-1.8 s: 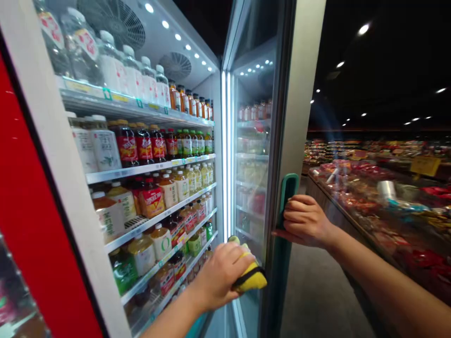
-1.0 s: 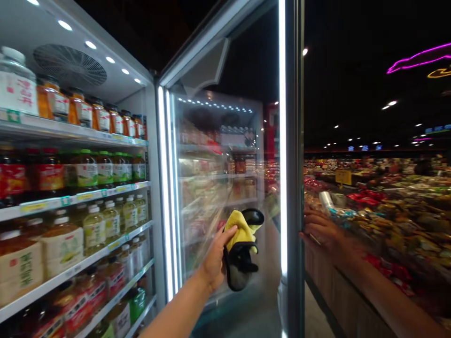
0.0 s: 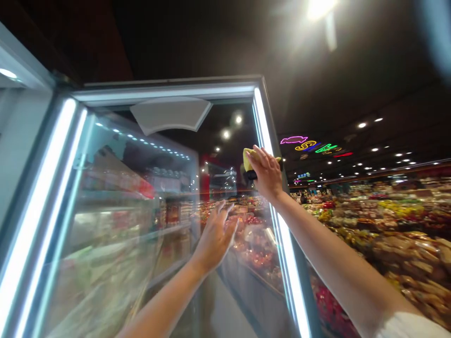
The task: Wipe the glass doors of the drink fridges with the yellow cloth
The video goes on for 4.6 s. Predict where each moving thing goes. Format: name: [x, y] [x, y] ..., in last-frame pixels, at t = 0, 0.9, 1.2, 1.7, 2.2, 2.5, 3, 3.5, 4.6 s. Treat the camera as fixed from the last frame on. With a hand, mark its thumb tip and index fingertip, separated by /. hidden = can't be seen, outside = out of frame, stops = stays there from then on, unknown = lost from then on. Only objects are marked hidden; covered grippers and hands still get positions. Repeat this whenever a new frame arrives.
yellow and black cloth: [251, 163] [249, 128] [243, 141] [247, 134] [238, 138] [218, 159] [209, 159] [208, 152] [185, 143]
glass fridge door: [166, 225] [171, 210] [172, 210] [184, 212] [181, 214] [175, 215] [172, 216] [173, 220] [167, 216]
left hand: [238, 219]/[235, 206] [204, 206]/[205, 194] [200, 204]/[202, 193] [200, 195]/[200, 182] [189, 193]/[188, 179] [179, 194]/[180, 179] [162, 202]/[164, 186] [161, 198]/[161, 182] [151, 203]/[148, 182]
right hand: [254, 179]/[244, 158] [239, 139]/[237, 131] [235, 148]/[234, 140] [236, 145]/[235, 139] [225, 147]/[224, 140] [214, 165]/[209, 160] [202, 166]/[199, 166] [199, 161]/[198, 158] [172, 152]/[171, 148]

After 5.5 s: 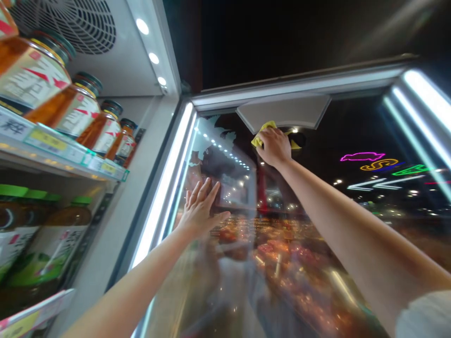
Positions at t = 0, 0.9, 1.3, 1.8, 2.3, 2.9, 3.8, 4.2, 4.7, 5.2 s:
yellow and black cloth: [268, 135] [241, 145] [213, 154] [199, 152] [190, 170] [203, 150] [217, 157] [261, 150] [283, 159] [308, 171]
glass fridge door: [285, 221] [270, 222] [264, 219] [254, 215] [254, 222] [264, 223] [282, 230] [282, 232] [281, 232] [270, 230]
left hand: [227, 211]/[218, 183] [213, 209]/[198, 181] [211, 212]/[197, 182] [209, 214]/[197, 185] [197, 226]/[185, 203] [196, 225]/[181, 206] [202, 220]/[180, 194] [211, 207]/[197, 183] [231, 205]/[223, 183] [256, 204]/[248, 182]
right hand: [255, 148]/[252, 143] [233, 157]/[230, 155] [209, 167]/[201, 160] [198, 162]/[191, 155] [187, 178]/[178, 174] [195, 167]/[190, 159] [210, 172]/[204, 161] [245, 168]/[241, 151] [270, 171]/[266, 158] [296, 180]/[296, 164]

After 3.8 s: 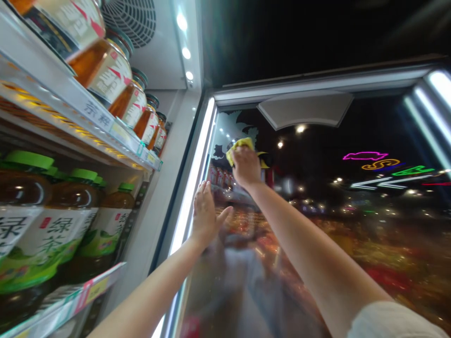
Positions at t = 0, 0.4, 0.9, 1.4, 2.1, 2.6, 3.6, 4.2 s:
yellow and black cloth: [242, 149] [284, 144] [306, 154] [330, 165] [379, 136] [433, 136] outside outside
glass fridge door: [307, 216] [306, 218] [304, 218] [294, 216] [294, 203] [312, 191] [344, 189] [337, 196]
left hand: [230, 206]/[210, 183] [239, 195]/[224, 173] [257, 194]/[248, 173] [281, 194]/[272, 173] [324, 187]/[316, 166] [365, 188]/[358, 167] outside outside/[444, 185]
right hand: [234, 163]/[229, 153] [268, 161]/[265, 144] [292, 164]/[288, 152] [318, 173]/[318, 158] [362, 148]/[357, 135] [402, 148]/[398, 133] outside outside

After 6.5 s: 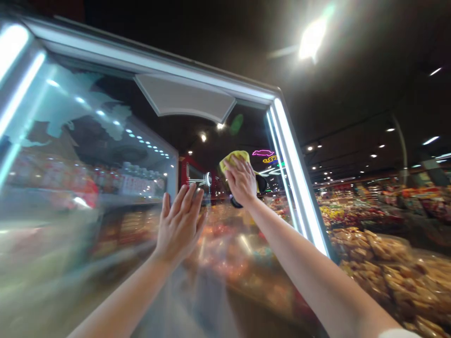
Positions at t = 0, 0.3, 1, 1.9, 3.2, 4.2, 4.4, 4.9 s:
yellow and black cloth: [237, 164] [246, 170] [176, 190] [88, 194] outside outside [21, 195] [55, 197]
glass fridge door: [166, 207] [158, 211] [160, 235] [179, 242] [145, 239] [150, 260] [150, 249] [173, 253]
left hand: [203, 213]/[204, 189] [179, 219]/[180, 193] [132, 237]/[137, 208] outside outside unknown
right hand: [232, 172]/[228, 164] [240, 171]/[238, 161] [174, 203]/[162, 192] [71, 220]/[56, 205] outside outside outside [12, 238]/outside

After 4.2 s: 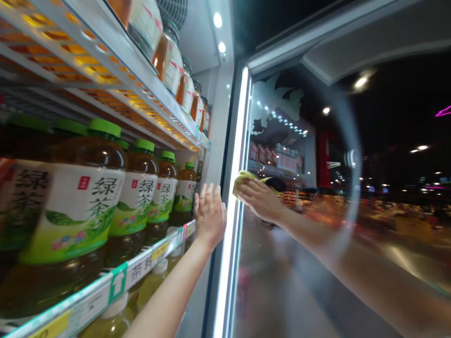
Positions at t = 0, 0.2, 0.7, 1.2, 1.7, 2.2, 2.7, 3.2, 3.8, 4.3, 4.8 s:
yellow and black cloth: [247, 182] [257, 149] [271, 151] [288, 168] [322, 166] [362, 186] [394, 186] outside outside outside outside
glass fridge door: [338, 202] [336, 194] [364, 203] [389, 198] [412, 202] [407, 211] [383, 207] [356, 193] [365, 172] [409, 160] [415, 165]
left hand: [221, 203]/[219, 187] [224, 201]/[221, 184] [236, 201]/[235, 185] [244, 197]/[245, 181] [267, 194]/[266, 176] [284, 199]/[283, 179] [314, 203]/[313, 180] [360, 203]/[361, 175] outside outside outside
right hand: [244, 195]/[233, 190] [243, 167]/[241, 157] [261, 169]/[253, 161] [274, 185]/[264, 174] [300, 180]/[290, 165] [337, 199]/[327, 179] [376, 201]/[363, 178] [428, 199]/[414, 172] outside outside outside

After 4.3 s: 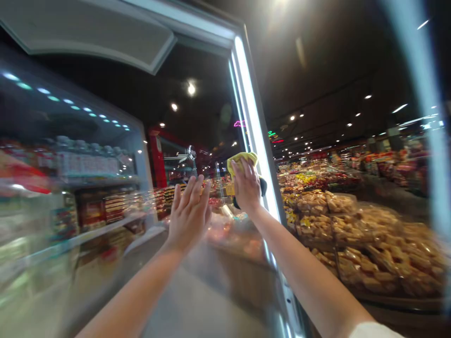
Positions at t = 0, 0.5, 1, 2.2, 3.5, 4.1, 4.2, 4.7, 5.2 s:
yellow and black cloth: [243, 166] [242, 172] [246, 121] [250, 211] [223, 209] [199, 223] [210, 221] [198, 230] [178, 238]
glass fridge door: [127, 188] [142, 188] [152, 182] [148, 198] [100, 232] [116, 235] [126, 235] [139, 239] [143, 241]
left hand: [207, 206]/[212, 183] [212, 204]/[217, 182] [218, 197]/[219, 176] [213, 218]/[215, 200] [165, 259]/[168, 233] [148, 273]/[153, 243] [140, 279]/[146, 246] [96, 309]/[103, 269] outside/[64, 293]
right hand: [236, 183]/[230, 167] [240, 182]/[232, 171] [241, 132]/[235, 124] [243, 220]/[240, 204] [213, 220]/[212, 205] [190, 236]/[180, 225] [199, 232]/[188, 223] [183, 246]/[172, 236] [160, 257]/[145, 246]

